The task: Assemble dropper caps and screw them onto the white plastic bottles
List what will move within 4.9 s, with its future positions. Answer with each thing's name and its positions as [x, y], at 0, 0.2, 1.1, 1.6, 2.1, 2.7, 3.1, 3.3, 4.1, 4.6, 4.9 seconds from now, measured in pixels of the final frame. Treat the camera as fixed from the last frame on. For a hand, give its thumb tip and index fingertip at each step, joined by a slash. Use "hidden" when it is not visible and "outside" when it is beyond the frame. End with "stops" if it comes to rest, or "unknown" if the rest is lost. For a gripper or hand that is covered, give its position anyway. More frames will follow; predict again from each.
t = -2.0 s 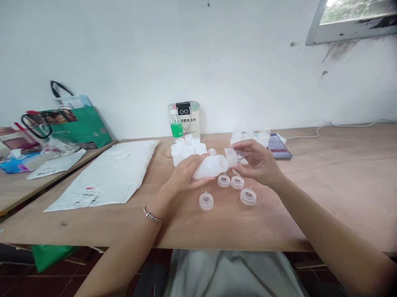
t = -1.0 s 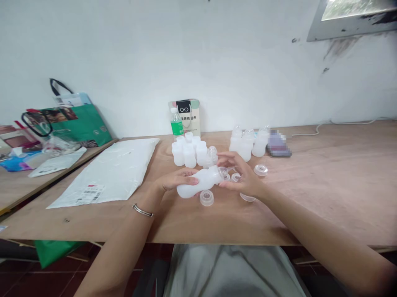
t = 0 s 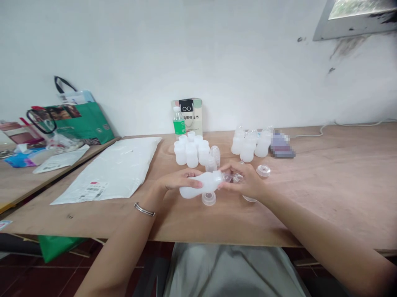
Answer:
white plastic bottle: [200, 184] [200, 185] [196, 162] [192, 158] [199, 168] [193, 177] [195, 176] [201, 170] [265, 151] stops
clear dropper cap: [226, 177] [224, 180] [211, 153] [205, 146] [216, 158] [212, 172] [213, 169] hidden hidden hidden hidden
clear dome cover: hidden hidden hidden [213, 160] [227, 153] [219, 172] [221, 168] [226, 158] [272, 137] stops
left hand: [204, 187]/[208, 189] [204, 186]/[206, 192] [199, 167]/[201, 160] [197, 160]/[199, 155] [202, 173]/[205, 168] [197, 179]/[194, 182] [200, 178]/[196, 181] [206, 175]/[206, 175] [211, 192]/[209, 183] [192, 157]/[185, 140] [194, 158]/[190, 149]
right hand: [219, 184]/[219, 174] [220, 195]/[216, 172] [232, 152]/[223, 155] [209, 165]/[210, 158] [231, 156]/[230, 146] [220, 176]/[212, 166] [220, 173]/[213, 161] [217, 171]/[219, 148] [264, 143]/[276, 132] [242, 153]/[246, 145] [204, 195]/[202, 181]

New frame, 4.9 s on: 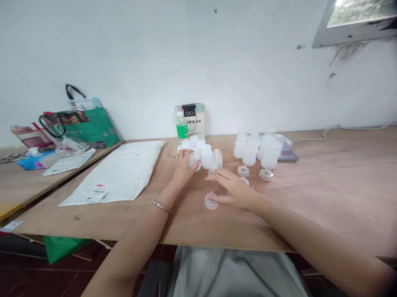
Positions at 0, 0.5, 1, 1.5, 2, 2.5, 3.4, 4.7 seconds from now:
white plastic bottle: [195, 158] [193, 159] [206, 191] [198, 200] [198, 201] [197, 197] [204, 195] [204, 189]
clear dropper cap: [212, 200] [216, 178] [226, 174] [219, 180] [218, 183] [217, 180] [221, 176] [218, 170]
left hand: [198, 161]/[194, 153] [200, 164]/[193, 153] [220, 202]/[213, 153] [213, 205]/[225, 181] [211, 207]/[222, 184] [213, 202]/[220, 177] [221, 200]/[223, 171] [220, 189]/[219, 182]
right hand: [208, 198]/[205, 184] [217, 184]/[217, 171] [223, 183]/[228, 157] [218, 191]/[217, 169] [217, 198]/[208, 180] [215, 190]/[209, 173] [215, 184]/[219, 166] [219, 176]/[219, 163]

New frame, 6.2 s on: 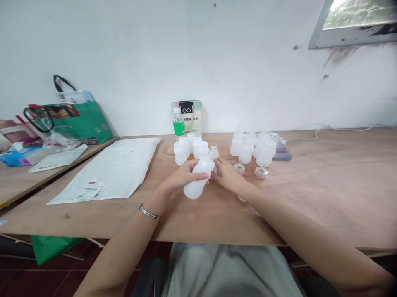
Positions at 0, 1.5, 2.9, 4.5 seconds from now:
white plastic bottle: [198, 179] [200, 187] [268, 162] [266, 154]
clear dropper cap: [209, 163] [214, 170] hidden hidden
clear dome cover: [215, 167] [219, 167] [275, 145] [271, 140]
left hand: [211, 176]/[210, 171] [213, 184]/[216, 158] [210, 168]/[212, 160] [188, 155]/[180, 146]
right hand: [212, 172]/[207, 165] [220, 169]/[219, 162] [263, 151]/[272, 143] [221, 178]/[218, 172]

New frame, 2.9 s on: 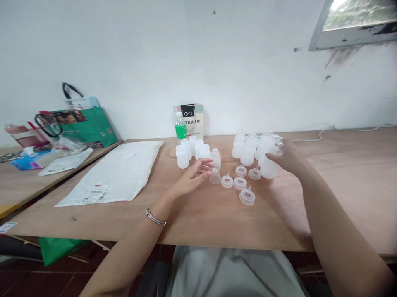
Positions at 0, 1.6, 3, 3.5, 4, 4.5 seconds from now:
white plastic bottle: [270, 164] [268, 156] stops
white plastic bottle: [182, 157] [184, 155] [205, 195] [202, 192] [202, 191] [205, 187]
left hand: [212, 171]/[214, 162] [190, 157]/[182, 149] [206, 196]/[213, 198] [205, 191]/[211, 193] [206, 192]/[209, 194] [208, 194]/[210, 192]
right hand: [265, 153]/[274, 145] [223, 181]/[220, 175] [219, 178]/[227, 188] [219, 187]/[216, 178] [217, 189]/[215, 180] [218, 189]/[220, 181]

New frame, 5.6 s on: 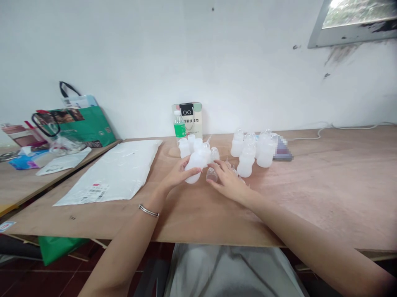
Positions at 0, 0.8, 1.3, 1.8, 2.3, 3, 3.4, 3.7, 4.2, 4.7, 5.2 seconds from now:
white plastic bottle: [196, 166] [202, 177] [202, 185] [207, 180] [255, 149] [267, 162] [267, 162] [268, 162] [265, 164] stops
white plastic bottle: [204, 155] [204, 155] [204, 155] [204, 155] [204, 155] [202, 154] [202, 155] [198, 156] [204, 168] [205, 170] [207, 178]
clear dropper cap: [205, 150] [217, 168] [215, 178] hidden hidden hidden hidden hidden hidden hidden hidden
clear dropper cap: hidden [238, 184] [238, 184] [238, 184] [238, 184] [238, 184] [238, 184] [238, 184] [238, 184] [237, 171] [219, 163]
clear dome cover: [212, 174] [232, 158] [223, 174] [220, 167] [276, 139] [273, 145] [274, 144] [274, 144] [272, 148] stops
white bottle with clear cover: [237, 144] [237, 144] [237, 144] [237, 144] [237, 144] [237, 144] [232, 149] [227, 154] stops
left hand: [203, 169]/[202, 162] [205, 188]/[209, 180] [200, 198]/[208, 190] [206, 191]/[209, 185] [205, 176]/[215, 167] [202, 159]/[200, 145] [204, 154]/[203, 149] [199, 152]/[198, 152] [211, 175]/[204, 157] [215, 179]/[210, 162] [218, 182]/[217, 168]
right hand: [210, 179]/[207, 167] [235, 165]/[243, 151] [219, 189]/[223, 170] [220, 181]/[219, 160] [250, 151]/[281, 126] [261, 156]/[274, 148] unknown

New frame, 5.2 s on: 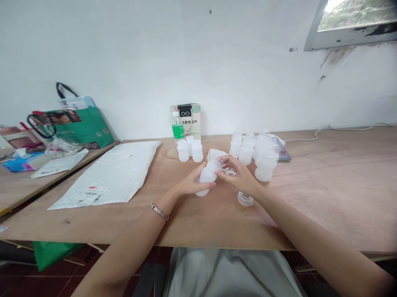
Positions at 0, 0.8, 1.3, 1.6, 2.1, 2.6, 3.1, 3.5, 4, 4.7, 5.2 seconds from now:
white plastic bottle: [205, 180] [202, 185] [202, 189] [205, 188] [205, 188] [204, 187] [194, 192] [200, 190] [196, 177] [200, 187] [201, 186]
clear dropper cap: [218, 165] [215, 162] [217, 166] [218, 165] [218, 166] [220, 168] [217, 175] [219, 173] [208, 157] [215, 169] [217, 170]
left hand: [216, 184]/[216, 169] [211, 185]/[212, 182] [209, 189]/[217, 188] [212, 188]/[220, 187] [216, 189]/[216, 189] [217, 190]/[216, 185] [204, 191]/[211, 194] [213, 195]/[211, 188] [207, 182]/[209, 174] [212, 190]/[213, 178] [214, 193]/[217, 177]
right hand: [215, 173]/[216, 164] [214, 169]/[210, 161] [219, 174]/[210, 164] [224, 173]/[211, 162] [219, 170]/[212, 155] [217, 165]/[216, 160] [213, 184]/[209, 174] [211, 178]/[216, 174] [220, 169]/[215, 153] [219, 170]/[213, 153] [214, 173]/[209, 157]

